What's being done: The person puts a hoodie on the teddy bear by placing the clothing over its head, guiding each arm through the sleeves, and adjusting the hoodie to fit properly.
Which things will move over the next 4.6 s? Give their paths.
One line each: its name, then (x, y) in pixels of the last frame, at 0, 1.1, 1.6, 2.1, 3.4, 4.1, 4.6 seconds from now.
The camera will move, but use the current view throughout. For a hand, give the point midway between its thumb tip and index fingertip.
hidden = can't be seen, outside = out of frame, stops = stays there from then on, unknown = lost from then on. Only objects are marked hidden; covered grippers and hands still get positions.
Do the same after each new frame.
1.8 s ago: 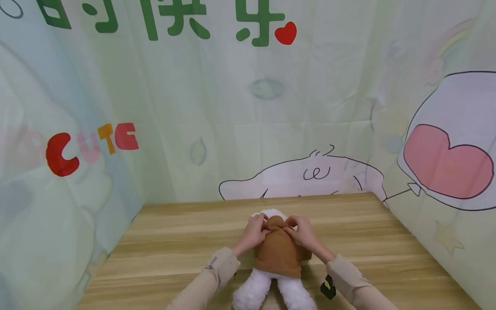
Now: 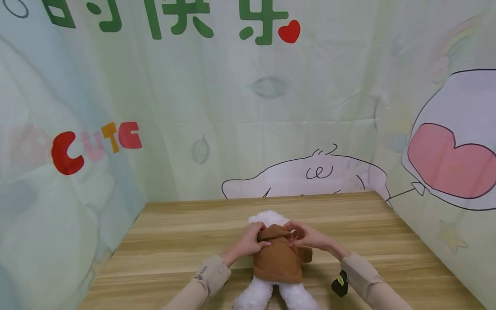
left hand: (260, 238) (264, 228) (263, 230) (261, 229) (266, 220) (259, 232) (260, 231)
right hand: (275, 237) (272, 225) (274, 235) (275, 236) (269, 219) (279, 232) (280, 233)

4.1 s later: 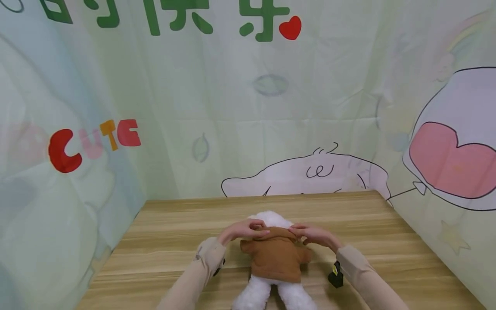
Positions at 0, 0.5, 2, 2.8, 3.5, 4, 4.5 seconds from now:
white teddy bear: (275, 259) (276, 257) (275, 253) (275, 252) (277, 241) (274, 245) (275, 246)
small brown hoodie: (276, 255) (278, 251) (275, 246) (276, 243) (265, 234) stops
left hand: (259, 232) (260, 230) (248, 230) (265, 248) (260, 240) (250, 231) (261, 240)
right hand: (279, 231) (280, 232) (285, 232) (283, 249) (266, 237) (272, 246) (273, 239)

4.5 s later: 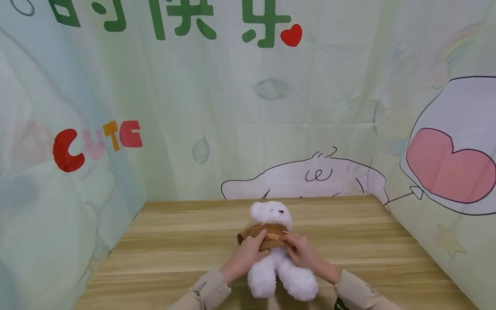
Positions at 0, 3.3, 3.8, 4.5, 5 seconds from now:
left hand: (261, 241) (242, 239) (237, 234) (245, 242) (245, 240)

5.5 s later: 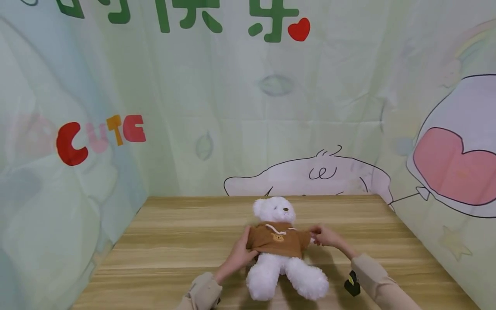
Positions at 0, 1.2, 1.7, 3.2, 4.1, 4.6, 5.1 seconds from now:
left hand: (246, 236) (239, 244) (241, 248) (243, 248) (240, 237) (233, 232) (241, 230)
right hand: (295, 230) (278, 237) (277, 238) (278, 238) (283, 235) (289, 232) (285, 234)

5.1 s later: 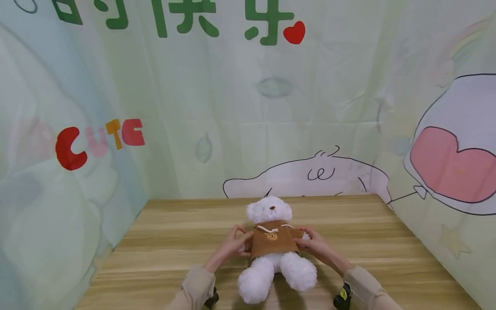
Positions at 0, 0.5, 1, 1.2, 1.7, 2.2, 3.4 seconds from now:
left hand: (240, 232) (254, 238) (260, 253) (262, 260) (263, 248) (262, 232) (252, 231)
right hand: (284, 234) (281, 235) (274, 253) (276, 255) (277, 246) (277, 229) (286, 221)

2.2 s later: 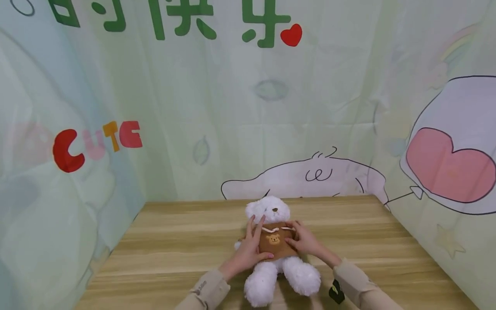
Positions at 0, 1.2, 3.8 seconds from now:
left hand: (260, 233) (251, 232) (232, 238)
right hand: (275, 230) (285, 222) (290, 226)

